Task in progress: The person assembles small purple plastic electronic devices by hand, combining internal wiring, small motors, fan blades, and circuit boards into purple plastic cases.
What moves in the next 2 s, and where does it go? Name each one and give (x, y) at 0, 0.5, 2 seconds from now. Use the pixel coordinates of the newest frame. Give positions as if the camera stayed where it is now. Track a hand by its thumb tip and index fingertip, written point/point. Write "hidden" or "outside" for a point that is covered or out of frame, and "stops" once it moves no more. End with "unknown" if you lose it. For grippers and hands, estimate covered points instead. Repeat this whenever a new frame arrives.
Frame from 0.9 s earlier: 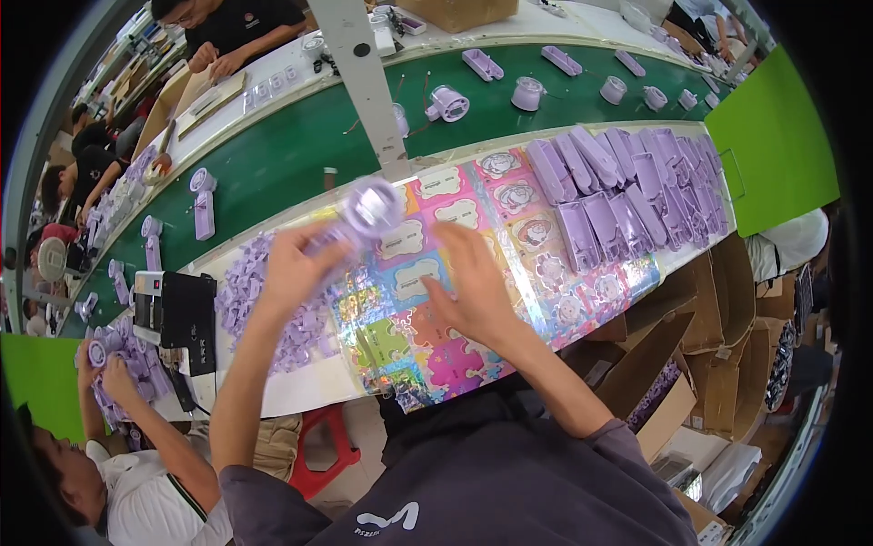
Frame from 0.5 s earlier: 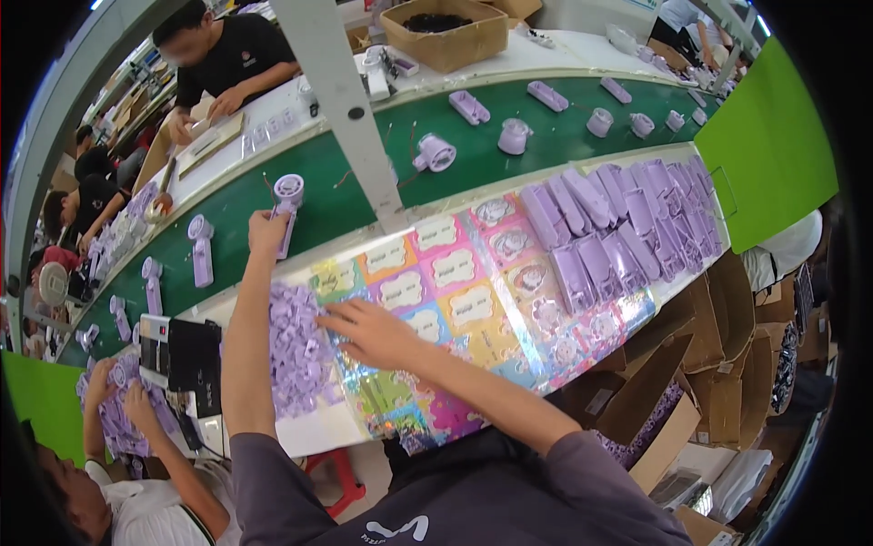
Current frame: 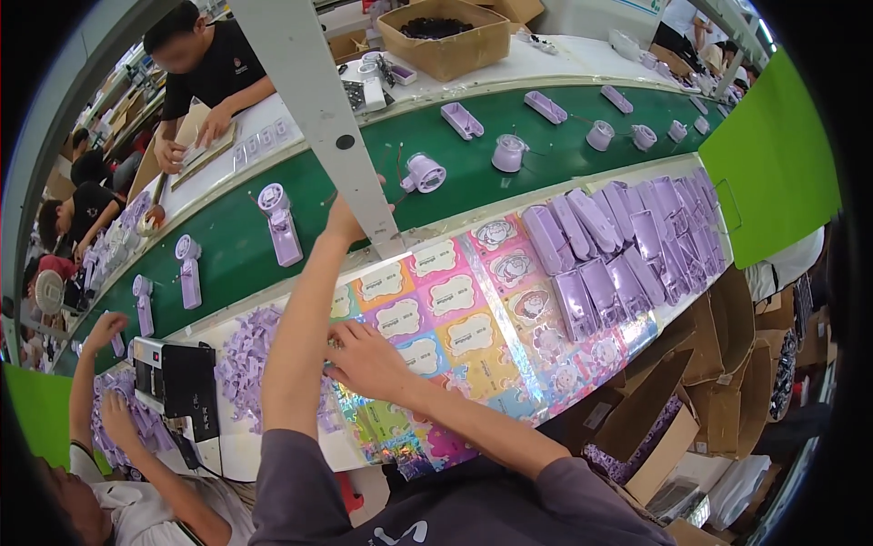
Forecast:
round purple fan head with wires: (328, 222) (291, 234) (417, 405)
small purple plastic connector: hidden (335, 336) (430, 378)
left hand: (384, 206)/(378, 180) (262, 228)/(287, 214) (418, 382)/(417, 374)
right hand: (333, 367)/(322, 349) (348, 337)/(340, 325) (435, 386)/(429, 366)

